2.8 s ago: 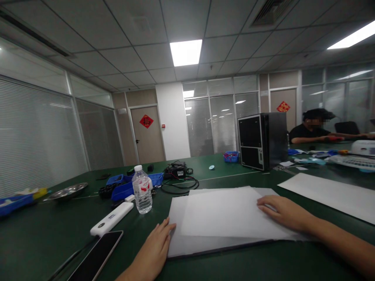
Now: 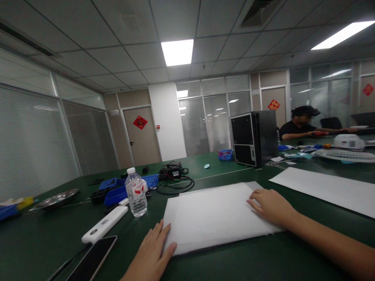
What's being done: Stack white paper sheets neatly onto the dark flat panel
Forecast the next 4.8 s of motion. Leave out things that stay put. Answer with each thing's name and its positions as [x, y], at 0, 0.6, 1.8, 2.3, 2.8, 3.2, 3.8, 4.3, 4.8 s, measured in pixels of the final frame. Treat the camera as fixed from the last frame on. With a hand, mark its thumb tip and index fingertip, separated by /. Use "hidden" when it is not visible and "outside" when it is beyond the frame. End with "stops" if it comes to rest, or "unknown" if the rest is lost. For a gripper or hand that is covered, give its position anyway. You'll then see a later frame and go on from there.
translucent white sheet: [226, 212] [215, 216] [186, 223] [186, 223] [186, 223] [186, 223] hidden hidden hidden
opaque white sheet: [328, 189] [328, 189] [332, 197] [285, 207] [251, 209] [223, 219] [214, 214] [215, 215] [216, 203]
left hand: [174, 244]/[169, 225] [176, 248]/[175, 227] [180, 253]/[176, 229] [181, 255]/[176, 228] [180, 256]/[173, 227] outside/[177, 229] [179, 253]/[177, 231] [176, 255]/[175, 233] [173, 254]/[171, 224]
right hand: [247, 201]/[248, 201] [243, 208]/[242, 206] [284, 190]/[285, 193] [242, 209]/[240, 208] [258, 197]/[258, 197] [249, 204]/[250, 205] [249, 200]/[248, 195] [255, 199]/[253, 194] [262, 181]/[257, 176]

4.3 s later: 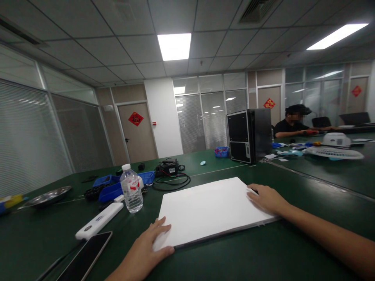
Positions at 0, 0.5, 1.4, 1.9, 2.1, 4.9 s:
opaque white sheet: [209, 208] [211, 197] [210, 202] [205, 202] [204, 201] hidden
dark flat panel: hidden [219, 225] [222, 222] [216, 222] [208, 223] [209, 213]
left hand: [171, 248]/[171, 227] [168, 247]/[166, 219] [167, 237]/[174, 230] [166, 236]/[177, 229] [166, 235]/[176, 228] [168, 226]/[168, 216]
right hand: [248, 194]/[247, 189] [255, 177]/[251, 172] [261, 191]/[251, 184] [233, 217]/[224, 200] [227, 221]/[218, 217] unknown

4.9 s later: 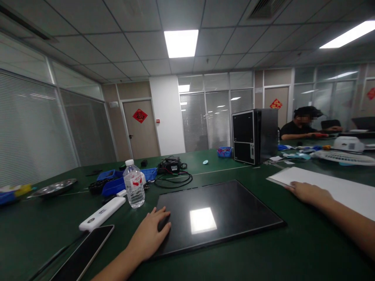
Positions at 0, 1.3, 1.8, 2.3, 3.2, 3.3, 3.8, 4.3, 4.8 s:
translucent white sheet: hidden [343, 194] [343, 194] [343, 194] [338, 196] [337, 195] [321, 193] [263, 201] [232, 206]
left hand: [169, 224]/[170, 214] [164, 227]/[163, 214] [163, 224]/[162, 234] [160, 225]/[162, 217] stops

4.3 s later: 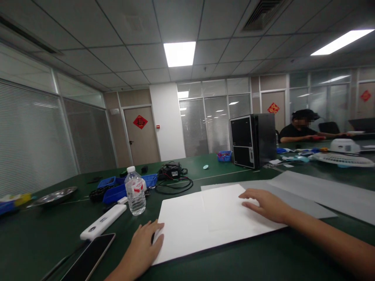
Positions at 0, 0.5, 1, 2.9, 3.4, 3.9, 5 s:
translucent white sheet: [334, 194] [334, 194] [334, 194] [241, 203] [221, 210] [217, 205] [209, 217]
translucent white sheet: [258, 204] [230, 209] [215, 214] [171, 228] [171, 228] hidden hidden
right hand: [246, 204]/[241, 198] [254, 195]/[252, 197] [244, 206]/[242, 204] [246, 201]/[243, 200] [252, 197]/[251, 196] [248, 203]/[247, 199] unknown

